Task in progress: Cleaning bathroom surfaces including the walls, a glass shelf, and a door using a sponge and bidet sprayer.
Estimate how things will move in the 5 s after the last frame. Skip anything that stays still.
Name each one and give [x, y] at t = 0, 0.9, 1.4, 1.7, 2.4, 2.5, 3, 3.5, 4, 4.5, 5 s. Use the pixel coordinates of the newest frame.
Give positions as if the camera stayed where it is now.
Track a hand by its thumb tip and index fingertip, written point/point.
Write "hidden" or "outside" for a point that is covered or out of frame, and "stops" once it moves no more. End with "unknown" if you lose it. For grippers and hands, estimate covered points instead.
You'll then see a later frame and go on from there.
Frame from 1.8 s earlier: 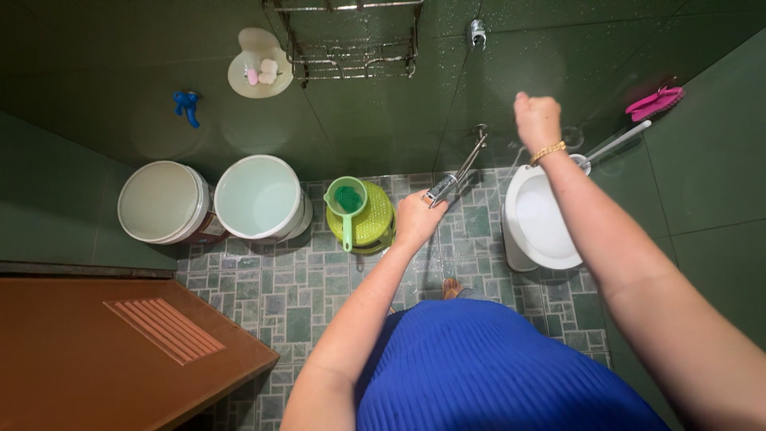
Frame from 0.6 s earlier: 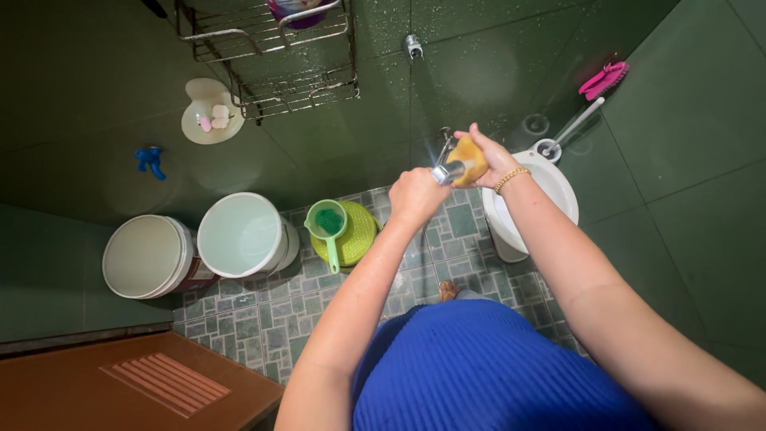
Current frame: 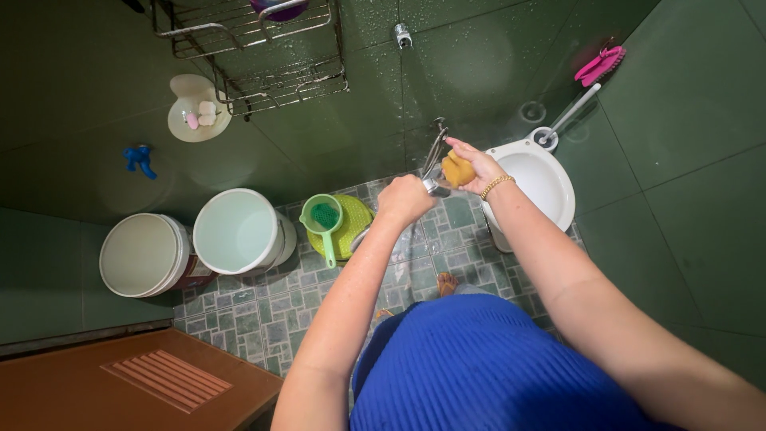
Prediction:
yellow sponge: [457, 169] [453, 161] [463, 136] hidden hidden hidden [490, 114] [384, 133] [364, 116] [328, 114] [210, 177]
chrome bidet sprayer: [433, 187] [409, 171] [399, 175] [399, 177] [409, 176] [405, 177] [404, 169] [403, 150] [413, 118] [464, 85] outside
left hand: [435, 193]/[419, 195] [420, 189]/[411, 186] [411, 193]/[404, 195] [413, 194]/[404, 199] [418, 195]/[411, 189] [417, 197]/[409, 190] [415, 180]/[402, 173] [414, 176]/[399, 146] [397, 152]/[381, 138] [340, 150]/[339, 128] [212, 199]/[214, 184]
right hand: [455, 146]/[446, 140] [452, 129]/[441, 148] [452, 115]/[446, 114] [459, 88]/[465, 120] outside outside/[681, 19] [479, 126]/[473, 99] [413, 131]/[404, 115] [405, 142]/[400, 128] [455, 80]/[442, 80] [463, 12]/outside

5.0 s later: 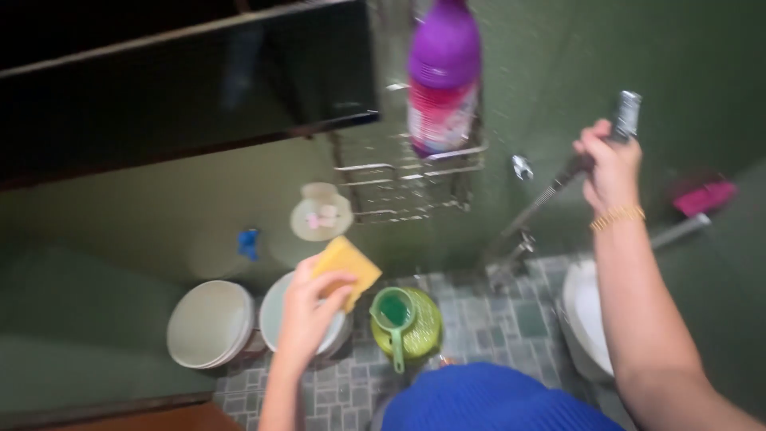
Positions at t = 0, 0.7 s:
chrome bidet sprayer: [625, 117] [551, 137]
right hand: [581, 138]/[595, 128] [538, 159]/[535, 140]

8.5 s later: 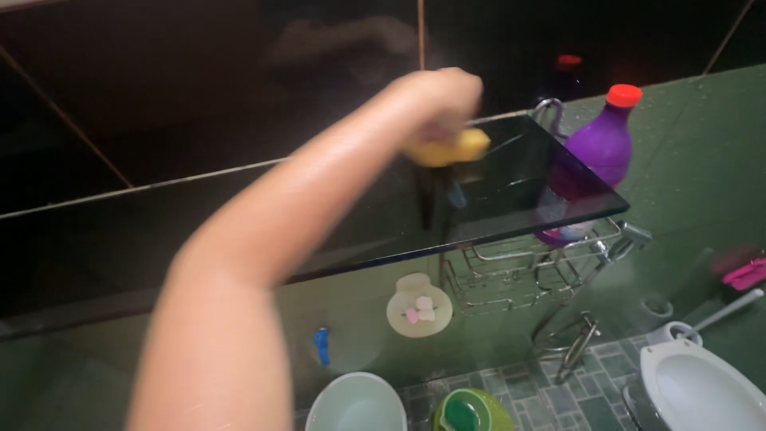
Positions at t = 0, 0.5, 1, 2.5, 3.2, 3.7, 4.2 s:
yellow sponge: [450, 147] [276, 155] [500, 136] [260, 248] [508, 285] [640, 305] [544, 273]
left hand: [441, 147]/[445, 134] [267, 175]/[259, 162] [508, 139]/[497, 117] [250, 264]/[247, 250] unknown

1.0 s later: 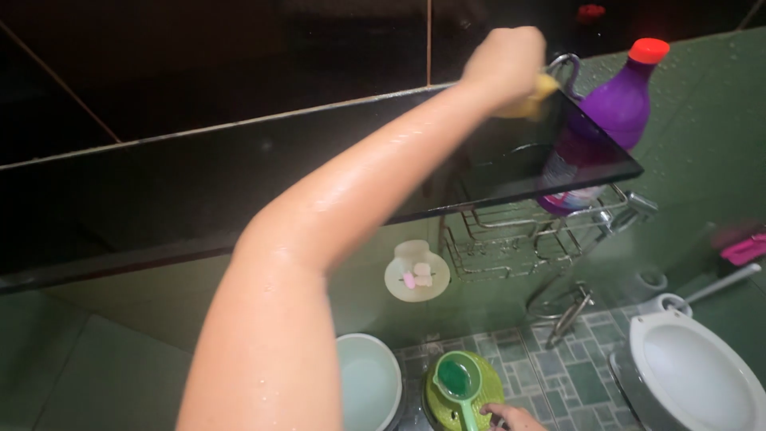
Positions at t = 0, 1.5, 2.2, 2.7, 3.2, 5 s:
yellow sponge: [529, 98] [269, 211] [529, 260] [661, 285] [559, 248] [601, 206]
purple bottle with red cap: [604, 126] [604, 126] [604, 126] [604, 126] [604, 126] outside
left hand: [538, 102]/[528, 77] [258, 228]/[254, 213] unknown
right hand: [496, 430]/[482, 412] outside outside [628, 381]/[607, 362] [576, 257]/[579, 235] outside

